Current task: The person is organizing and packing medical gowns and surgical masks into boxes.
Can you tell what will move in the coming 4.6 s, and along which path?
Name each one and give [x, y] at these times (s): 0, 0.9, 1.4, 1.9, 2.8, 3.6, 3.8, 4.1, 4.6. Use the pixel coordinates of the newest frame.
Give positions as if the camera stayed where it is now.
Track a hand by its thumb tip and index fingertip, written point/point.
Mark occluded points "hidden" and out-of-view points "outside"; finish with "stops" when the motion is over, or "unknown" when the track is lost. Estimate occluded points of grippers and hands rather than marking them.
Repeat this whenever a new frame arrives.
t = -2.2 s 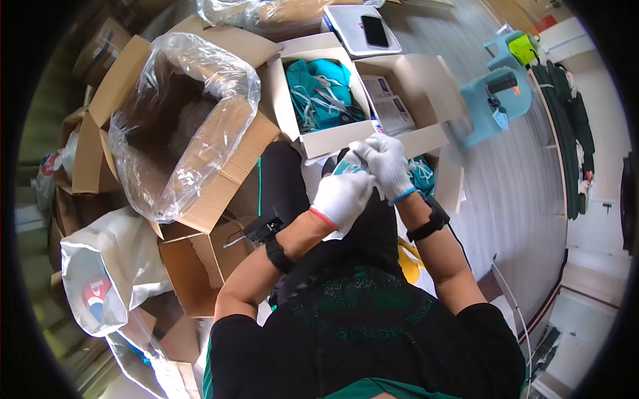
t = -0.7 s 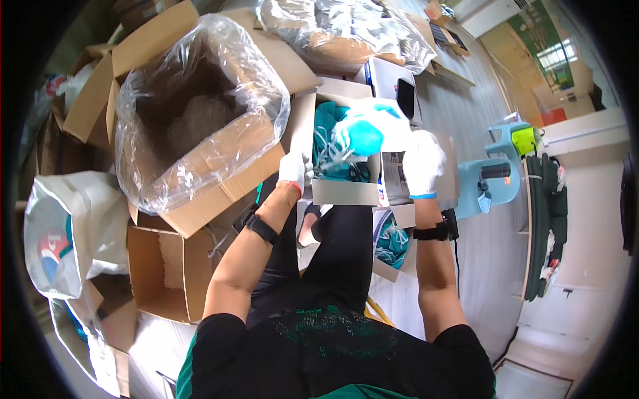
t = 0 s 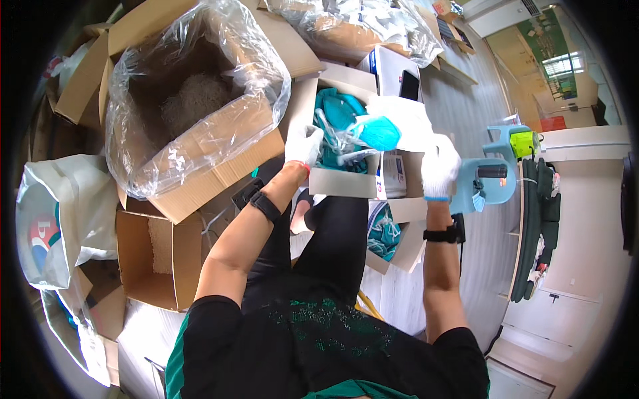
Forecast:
white mask wrappers: [404, 122] [469, 137] [420, 60] hidden hidden hidden hidden hidden hidden
bunch of teal masks: [375, 133] [358, 111] [345, 124] stops
stack of white mask packets: hidden hidden hidden hidden [378, 180] [419, 173] [429, 177] [361, 225] [306, 260]
left hand: [321, 132]/[322, 134] [345, 108]/[339, 111] [312, 166]/[316, 158] [282, 171]/[285, 165] [285, 170]/[287, 166] [294, 165]/[296, 163] [334, 183]/[326, 154] [340, 223]/[351, 195] [312, 245]/[297, 212]
right hand: [435, 141]/[432, 139] [480, 162]/[473, 161] [431, 87]/[422, 91] [425, 67]/[424, 72] [391, 197]/[387, 174] [441, 183]/[444, 175] [448, 192]/[451, 182] [391, 242]/[392, 223] [321, 280]/[323, 234]

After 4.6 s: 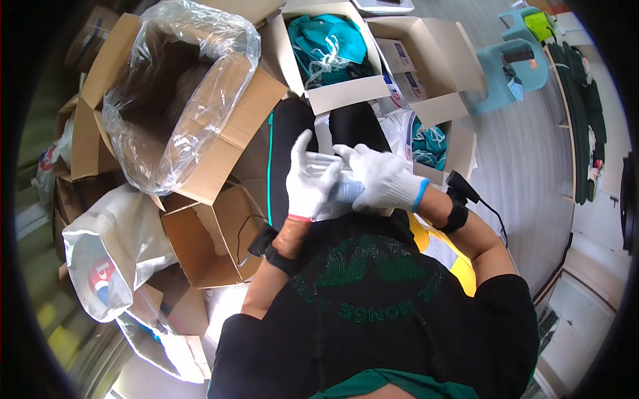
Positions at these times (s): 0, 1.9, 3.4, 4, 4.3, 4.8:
stack of white mask packets: [337, 184] [371, 158] [348, 168] [339, 158] [338, 179] [339, 190]
left hand: [337, 166]/[312, 138] [280, 133]/[286, 132] [346, 193]/[311, 141] [294, 171]/[246, 132] [332, 220]/[284, 156] [352, 201]/[344, 188]
right hand: [360, 201]/[349, 152] [401, 156]/[406, 168] [401, 166]/[405, 162] [403, 166]/[394, 156] [397, 191]/[380, 180] [369, 177]/[368, 171]

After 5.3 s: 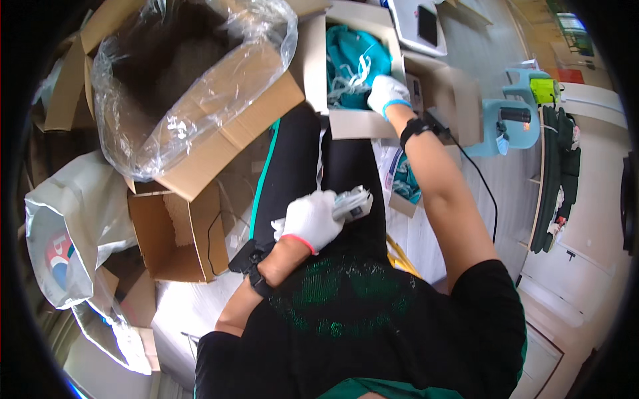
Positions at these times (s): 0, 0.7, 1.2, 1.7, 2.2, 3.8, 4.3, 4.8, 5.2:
stack of white mask packets: [337, 210] [337, 213] [336, 211] [337, 209] [331, 179] [308, 174] [312, 174] [315, 164] [290, 159]
black-handled scissors: [367, 97] [381, 97] [390, 112] [386, 109] [397, 162] [352, 203] [352, 205] [352, 207] [394, 122]
left hand: [340, 218]/[331, 207] [339, 224]/[333, 210] [339, 219]/[335, 206] [336, 219]/[327, 208] [331, 193]/[319, 186] [320, 185]/[319, 178] [317, 182]/[320, 175] [317, 175]/[319, 167] [303, 163]/[287, 156]
right hand: [378, 96]/[377, 93] [377, 93]/[384, 96] [397, 123]/[401, 123] [390, 124]/[398, 114] [401, 166]/[388, 169] [348, 214]/[343, 218] [349, 214]/[343, 220] [354, 226]/[350, 222] [389, 137]/[396, 133]

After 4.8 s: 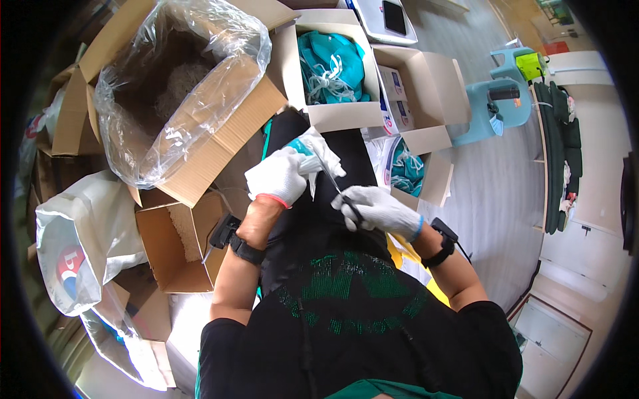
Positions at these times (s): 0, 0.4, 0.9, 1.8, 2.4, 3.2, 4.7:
stack of white mask packets: [303, 160] [277, 156] [283, 182] [312, 225] [319, 223] [304, 219] [306, 231]
black-handled scissors: [340, 194] [372, 110] [350, 86] stops
left hand: [305, 169]/[306, 162] [289, 157]/[275, 154] [291, 177]/[282, 163] [323, 199]/[315, 207] [328, 218]/[318, 225] [304, 192]/[308, 165] [319, 192]/[308, 199]
right hand: [343, 210]/[341, 209] [368, 123]/[375, 119] [317, 154]/[315, 133] [314, 186]/[318, 185] [316, 168]/[318, 174] [316, 162]/[321, 159] [305, 156]/[309, 159]

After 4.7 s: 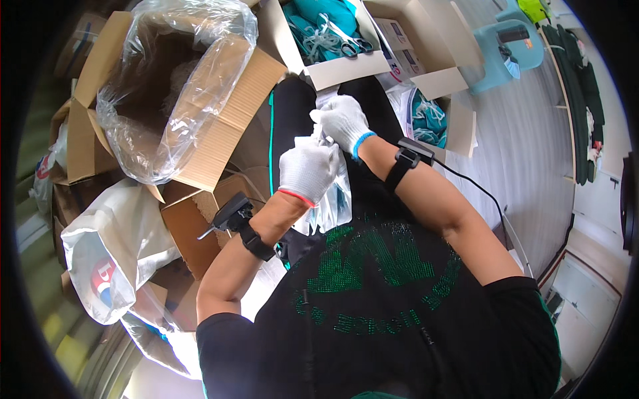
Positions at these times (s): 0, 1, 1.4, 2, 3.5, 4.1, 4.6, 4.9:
stack of white mask packets: [327, 195] [302, 168] [307, 175] [304, 182] [316, 186] [317, 170] [322, 190] [315, 203]
left hand: [334, 151]/[325, 161] [292, 129]/[286, 132] [302, 123]/[298, 141] [307, 130]/[290, 141] [295, 145]/[294, 159] [301, 131]/[298, 148] [330, 136]/[319, 148] [342, 163]/[327, 171]
right hand: [314, 118]/[320, 121] [313, 108]/[312, 120] [306, 132]/[306, 143] [312, 120]/[312, 133] [317, 148]/[314, 132] [318, 119]/[322, 121] [326, 135]/[327, 137] [323, 142]/[328, 138]

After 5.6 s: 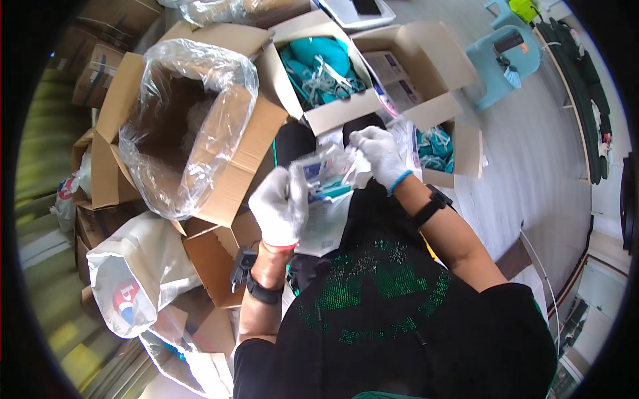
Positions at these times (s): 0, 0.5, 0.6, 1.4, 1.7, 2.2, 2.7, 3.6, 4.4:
stack of white mask packets: [324, 195] [342, 88] [346, 84] [336, 75] [321, 67] [319, 64] [318, 60] [319, 54] [325, 41]
left hand: [294, 166]/[291, 193] [295, 55]/[304, 67] [302, 57]/[312, 66] [309, 61]/[303, 68] [319, 77]/[302, 68] [318, 72]/[304, 63] [315, 87]/[305, 70] [293, 50]/[291, 51] [319, 34]/[308, 30]
right hand: [351, 134]/[353, 142] [414, 85]/[366, 94] [406, 76]/[371, 89] [348, 64]/[353, 57] [339, 66]/[344, 51] [328, 85]/[331, 54] [333, 86]/[327, 65] [345, 40]/[341, 34] [343, 31]/[333, 22]

